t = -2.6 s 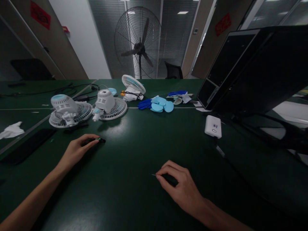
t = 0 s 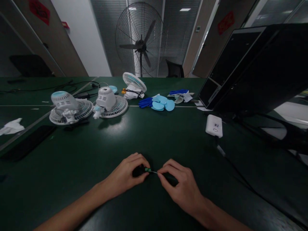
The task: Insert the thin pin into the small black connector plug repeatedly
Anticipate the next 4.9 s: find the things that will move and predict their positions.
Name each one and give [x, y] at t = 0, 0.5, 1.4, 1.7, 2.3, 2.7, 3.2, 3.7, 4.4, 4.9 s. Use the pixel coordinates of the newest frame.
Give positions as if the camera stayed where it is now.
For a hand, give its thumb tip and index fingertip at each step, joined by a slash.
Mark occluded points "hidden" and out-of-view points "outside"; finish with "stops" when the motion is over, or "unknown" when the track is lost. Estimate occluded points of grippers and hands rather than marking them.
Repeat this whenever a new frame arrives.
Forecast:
tiny green circuit board: [148, 169] [148, 170] [148, 172] [148, 173] [146, 172] [151, 171] [151, 168] [152, 167] [138, 156] hidden
left hand: [145, 173]/[148, 171] [147, 175]/[149, 171] [148, 177]/[150, 173] [147, 178]/[150, 173] [146, 177]/[148, 175] [147, 178]/[148, 175] [146, 179]/[148, 174] [146, 179]/[154, 171] [135, 160]/[138, 161] [139, 177]/[150, 176]

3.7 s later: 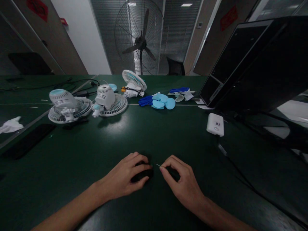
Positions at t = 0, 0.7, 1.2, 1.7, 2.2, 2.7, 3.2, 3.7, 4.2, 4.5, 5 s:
small black connector plug: [147, 173] [145, 165] [147, 165] [104, 137] [101, 135] [101, 137] [98, 137] stops
tiny green circuit board: [152, 166] [137, 155] hidden hidden hidden hidden hidden hidden hidden hidden hidden
left hand: [146, 179]/[153, 170] [134, 160]/[138, 160] [139, 176]/[150, 175] [96, 146]/[106, 141] [95, 145]/[104, 140] [100, 147]/[104, 141] [99, 149]/[105, 143] [92, 137]/[91, 132] [97, 139]/[95, 133] stops

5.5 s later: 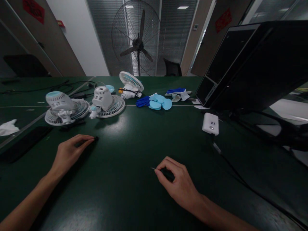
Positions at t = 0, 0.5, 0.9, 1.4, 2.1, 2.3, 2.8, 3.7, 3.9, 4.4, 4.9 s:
small black connector plug: [94, 139] [94, 139] [95, 139] [142, 166] [142, 170] [144, 171] [141, 171] [136, 165] [115, 152] [91, 140] [91, 140]
tiny green circuit board: hidden hidden hidden [143, 166] [145, 170] [144, 170] [142, 172] hidden hidden hidden [85, 143]
left hand: [94, 142]/[94, 138] [94, 138]/[94, 137] [96, 138]/[96, 137] [141, 170]/[145, 164] [140, 175]/[148, 169] [141, 176]/[149, 168] [142, 178]/[151, 165] [133, 168]/[134, 166] [111, 154]/[113, 151] [88, 144]/[88, 137] [82, 148]/[83, 144]
right hand: [158, 170]/[157, 174] [158, 171]/[157, 174] [157, 171]/[157, 175] [157, 172]/[153, 175] [155, 173]/[152, 176] [155, 171]/[151, 174] [155, 172]/[151, 176] [156, 170]/[153, 174] stops

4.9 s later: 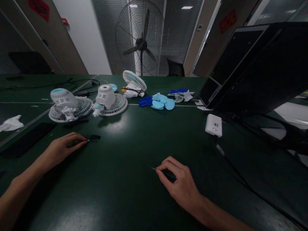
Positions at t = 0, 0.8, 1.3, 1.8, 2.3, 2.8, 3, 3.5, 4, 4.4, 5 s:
small black connector plug: [95, 137] [95, 137] [95, 137] [97, 137] [97, 138] [97, 138] [97, 138] [138, 167] [140, 172] stops
tiny green circuit board: [89, 141] [96, 136] [96, 136] [98, 136] [98, 136] [98, 137] [99, 137] [142, 166] [144, 172] stops
left hand: [86, 145]/[87, 141] [94, 139]/[94, 136] [95, 138]/[94, 134] [96, 139]/[95, 135] [95, 139]/[95, 135] [97, 140]/[96, 137] [97, 141]/[96, 135] [144, 173]/[143, 168] [144, 176]/[145, 172] stops

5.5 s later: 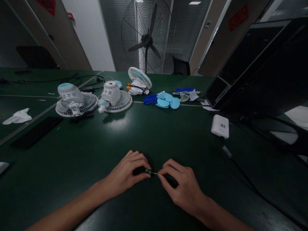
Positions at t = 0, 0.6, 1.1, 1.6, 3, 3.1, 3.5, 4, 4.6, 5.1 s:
small black connector plug: [143, 170] [143, 171] [144, 172] [143, 171] [128, 162] [117, 146] [95, 133] stops
left hand: [151, 177]/[150, 173] [150, 177]/[149, 174] [150, 178]/[149, 174] [149, 177]/[149, 173] [124, 164]/[128, 160] [114, 150]/[117, 146] [94, 138]/[93, 130] [89, 140]/[85, 139] [82, 136]/[81, 132] [83, 134]/[80, 131]

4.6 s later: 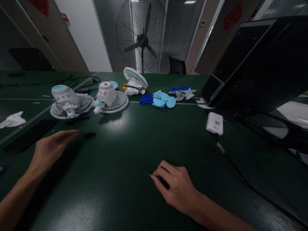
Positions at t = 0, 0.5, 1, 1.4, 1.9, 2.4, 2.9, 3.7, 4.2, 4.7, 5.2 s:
thin metal pin tool with black handle: [159, 178] [159, 178] [159, 178] [158, 179] [159, 178] [159, 177] [164, 170] [163, 166] [162, 172] [164, 166] [168, 163]
small black connector plug: [90, 135] [90, 135] [90, 134] [90, 133] [90, 134] [118, 147] [143, 164] [144, 165] [143, 165] [144, 167] [144, 168]
tiny green circuit board: hidden hidden hidden hidden hidden [120, 147] [146, 164] [147, 165] [146, 165] [154, 167] [154, 167]
left hand: [77, 138]/[76, 134] [77, 136]/[75, 132] [92, 136]/[90, 133] [93, 135]/[90, 132] [92, 134]/[90, 132] [118, 149]/[119, 146] [145, 169]/[149, 163] [148, 171]/[150, 166] [147, 171]/[149, 166] [147, 172]/[149, 167] [140, 173]/[146, 169]
right hand: [156, 176]/[154, 179] [155, 177]/[153, 179] [155, 177]/[153, 179] [155, 177]/[153, 179] [155, 177]/[152, 179] [155, 176]/[153, 177] [161, 169]/[158, 171] [160, 164]/[154, 166] [159, 171]/[155, 173] [160, 164]/[156, 167] [163, 161]/[160, 165]

